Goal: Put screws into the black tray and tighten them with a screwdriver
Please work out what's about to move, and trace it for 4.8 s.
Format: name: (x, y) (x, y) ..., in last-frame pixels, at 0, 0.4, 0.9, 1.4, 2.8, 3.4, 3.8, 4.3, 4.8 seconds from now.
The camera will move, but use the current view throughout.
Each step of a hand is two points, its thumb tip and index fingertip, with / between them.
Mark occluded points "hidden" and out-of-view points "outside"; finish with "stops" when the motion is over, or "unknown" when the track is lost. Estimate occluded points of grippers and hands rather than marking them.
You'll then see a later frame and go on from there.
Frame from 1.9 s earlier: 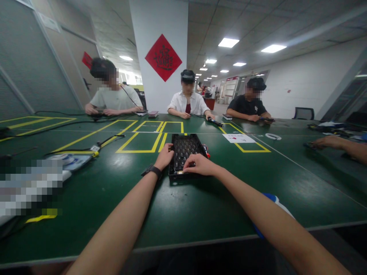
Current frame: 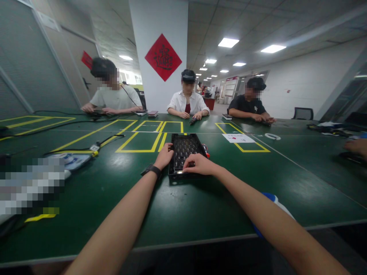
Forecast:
red and black screwdriver: (207, 153) (207, 153) (207, 153) (207, 153) (207, 153) (208, 151) (209, 150) (191, 138) (190, 137)
left hand: (172, 153)/(173, 145) (172, 152)/(173, 145) (173, 154)/(174, 145) (173, 152)/(174, 144) (173, 152)/(175, 144) (172, 152)/(174, 146) (172, 157)/(176, 151) (177, 151)/(180, 152) (184, 162)/(186, 163)
right hand: (185, 172)/(184, 170) (185, 170)/(185, 170) (190, 160)/(189, 161) (180, 159)/(180, 158) (179, 170)/(178, 169) (205, 148)/(207, 149) (209, 157)/(211, 158) (186, 147)/(183, 150) (187, 150)/(183, 150)

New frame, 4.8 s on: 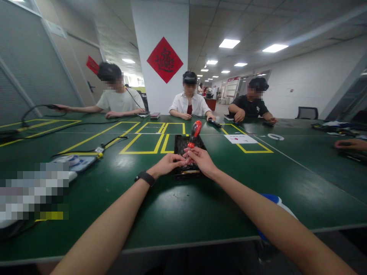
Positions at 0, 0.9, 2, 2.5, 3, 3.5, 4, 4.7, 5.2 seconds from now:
red and black screwdriver: (193, 139) (200, 141) (198, 140) (206, 139) (205, 141) (203, 141) stops
left hand: (187, 163)/(188, 165) (183, 155)/(188, 151) (190, 161)/(191, 160) (183, 152)/(185, 149) (183, 155)/(185, 153) (193, 164)/(191, 162) stops
right hand: (189, 152)/(185, 151) (194, 147)/(193, 148) (193, 150)/(192, 146) (201, 143)/(198, 142) (201, 142)/(199, 143) (199, 145)/(197, 144) stops

